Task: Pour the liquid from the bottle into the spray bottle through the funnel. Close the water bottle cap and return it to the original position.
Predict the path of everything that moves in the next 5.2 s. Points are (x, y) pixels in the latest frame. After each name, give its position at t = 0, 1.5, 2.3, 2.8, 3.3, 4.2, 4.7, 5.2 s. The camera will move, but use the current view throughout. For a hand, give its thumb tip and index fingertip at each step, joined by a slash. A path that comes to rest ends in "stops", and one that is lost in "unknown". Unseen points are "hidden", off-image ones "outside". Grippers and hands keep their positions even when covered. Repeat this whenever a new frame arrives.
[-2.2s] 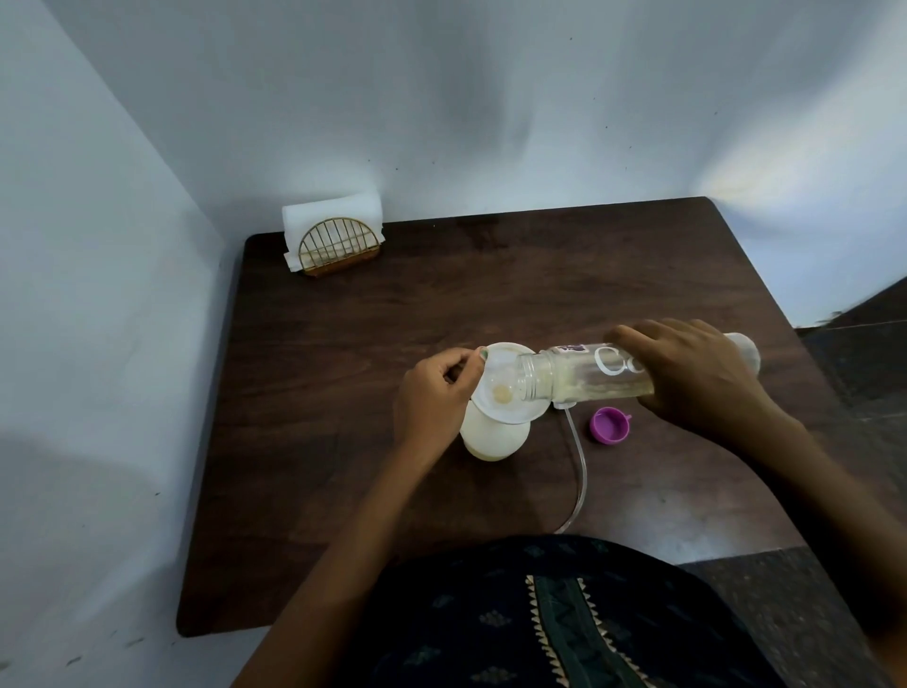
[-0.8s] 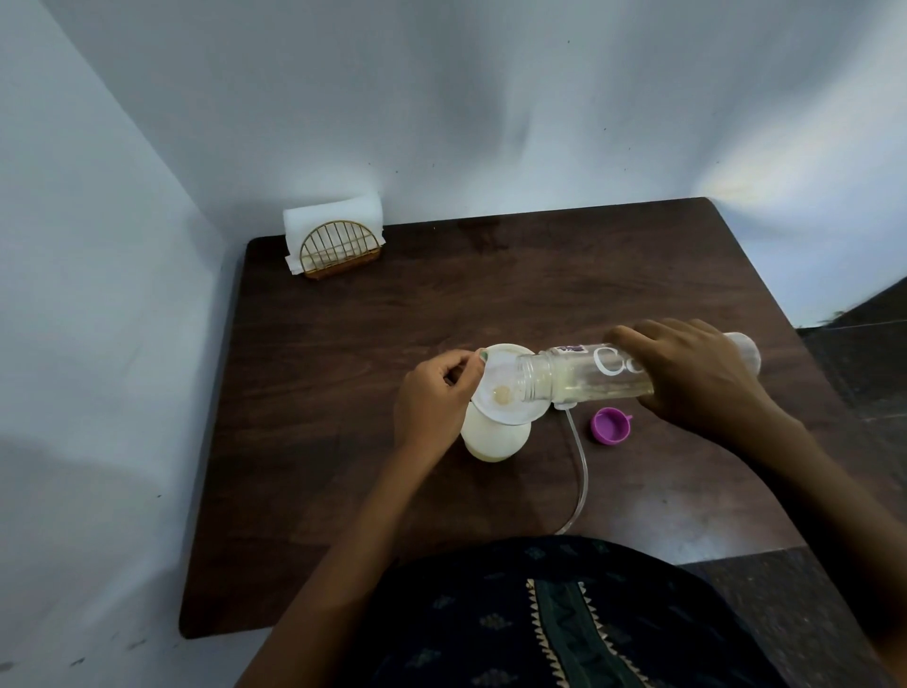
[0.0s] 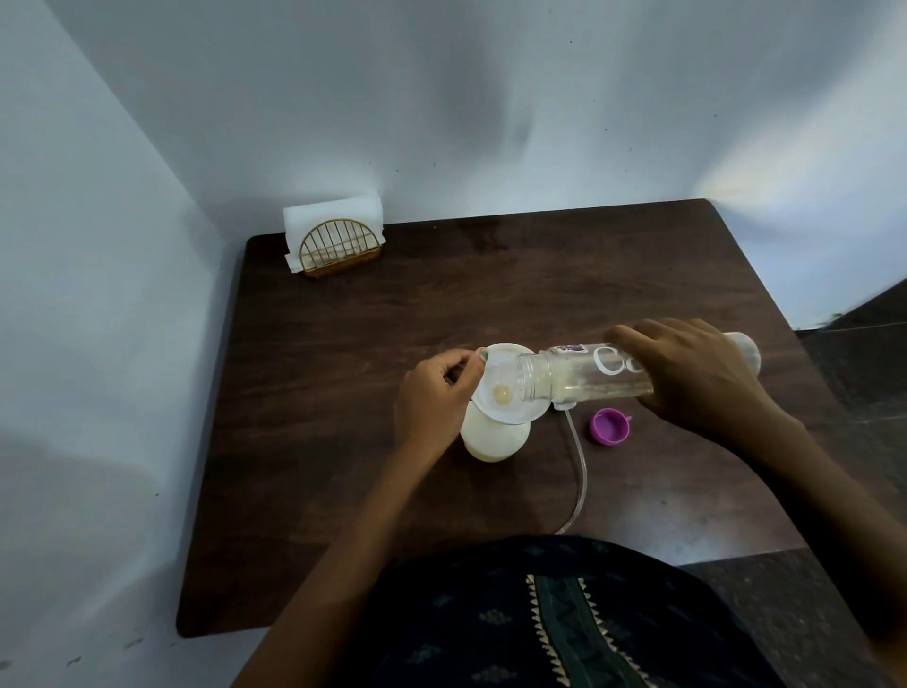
clear plastic water bottle: (636, 367) (610, 377) (636, 287) (586, 226) (536, 189) (532, 193) (515, 200) (510, 206)
purple bottle cap: (609, 427) (609, 427) (609, 427) (609, 427) (603, 421) outside (555, 7) (555, 37)
left hand: (480, 350)/(489, 364) (479, 347)/(484, 378) (548, 275)/(532, 251) (644, 213)/(618, 173) (586, 169)/(547, 135) (586, 152)/(538, 104) (573, 152)/(518, 113) (570, 167)/(519, 132)
right hand: (647, 393)/(616, 343) (606, 405)/(611, 363) (580, 331)/(607, 276) (558, 320)/(578, 235) (599, 441)/(593, 393) (534, 14)/outside (542, 75)/outside (534, 21)/(513, 24)

